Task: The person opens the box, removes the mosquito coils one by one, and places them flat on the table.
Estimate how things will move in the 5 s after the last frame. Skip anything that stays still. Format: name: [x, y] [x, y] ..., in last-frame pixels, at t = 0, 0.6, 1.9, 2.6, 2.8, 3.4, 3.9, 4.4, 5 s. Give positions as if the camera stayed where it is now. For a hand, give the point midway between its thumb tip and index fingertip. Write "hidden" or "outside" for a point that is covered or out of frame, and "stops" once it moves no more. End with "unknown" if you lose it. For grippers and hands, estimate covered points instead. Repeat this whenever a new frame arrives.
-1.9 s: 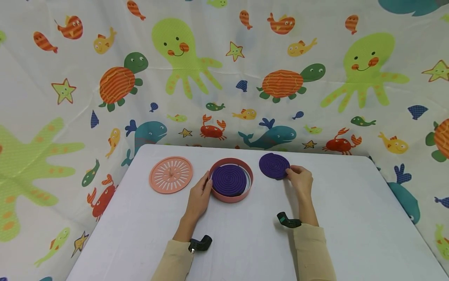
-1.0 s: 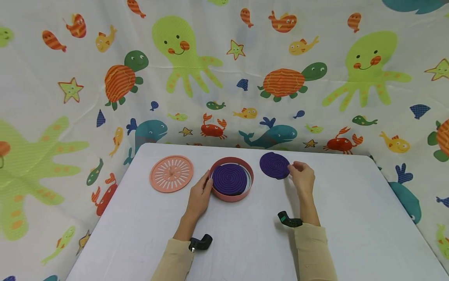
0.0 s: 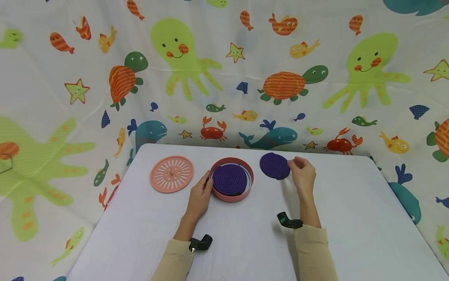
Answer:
right hand: [290, 159] [290, 158] [276, 160] [262, 165] [258, 166] [249, 169] [243, 173] [239, 174] [236, 176]

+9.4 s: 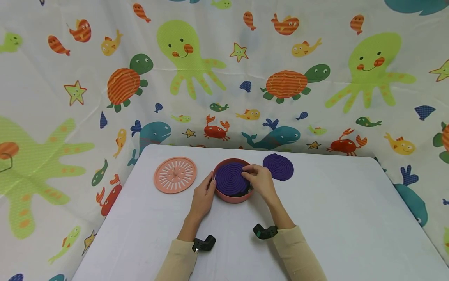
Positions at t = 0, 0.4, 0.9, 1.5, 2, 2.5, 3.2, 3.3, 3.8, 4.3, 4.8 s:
purple mosquito coil: [232, 178] [232, 178] [232, 178] [235, 175] [239, 172] [241, 170] [245, 169] [247, 169] [253, 168] [259, 167] [265, 165]
right hand: [239, 173] [238, 173] [239, 172] [243, 169] [247, 167] [249, 165] [254, 164] [255, 164] [262, 164] [268, 163] [274, 162]

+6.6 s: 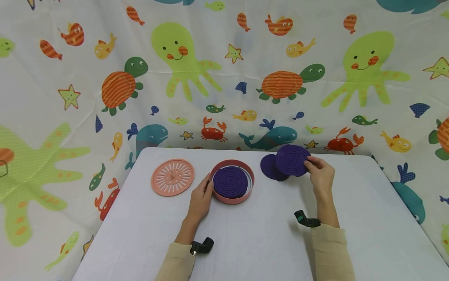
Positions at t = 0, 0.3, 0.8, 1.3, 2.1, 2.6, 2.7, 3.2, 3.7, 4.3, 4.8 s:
purple mosquito coil: [293, 160] [297, 161] [304, 161] [307, 162] [309, 166] stops
right hand: [304, 160] [307, 161] [314, 162] [318, 164] [319, 167] stops

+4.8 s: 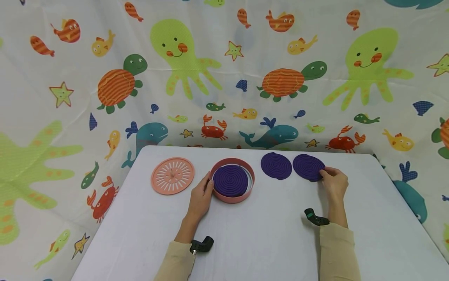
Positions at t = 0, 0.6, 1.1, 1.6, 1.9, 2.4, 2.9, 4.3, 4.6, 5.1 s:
right hand: [321, 169] [322, 169] [324, 168] [326, 165] [326, 164] [326, 161] [326, 159] [324, 155] stops

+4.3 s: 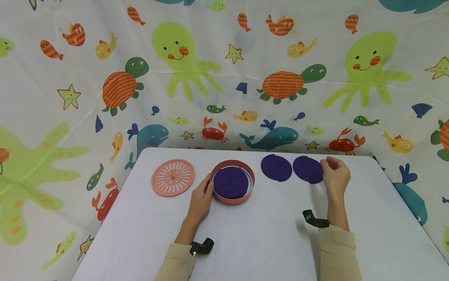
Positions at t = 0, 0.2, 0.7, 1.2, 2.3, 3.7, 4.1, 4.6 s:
right hand: [324, 157] [324, 157] [322, 156] [320, 156] [318, 154] [303, 153] [300, 153] [297, 153]

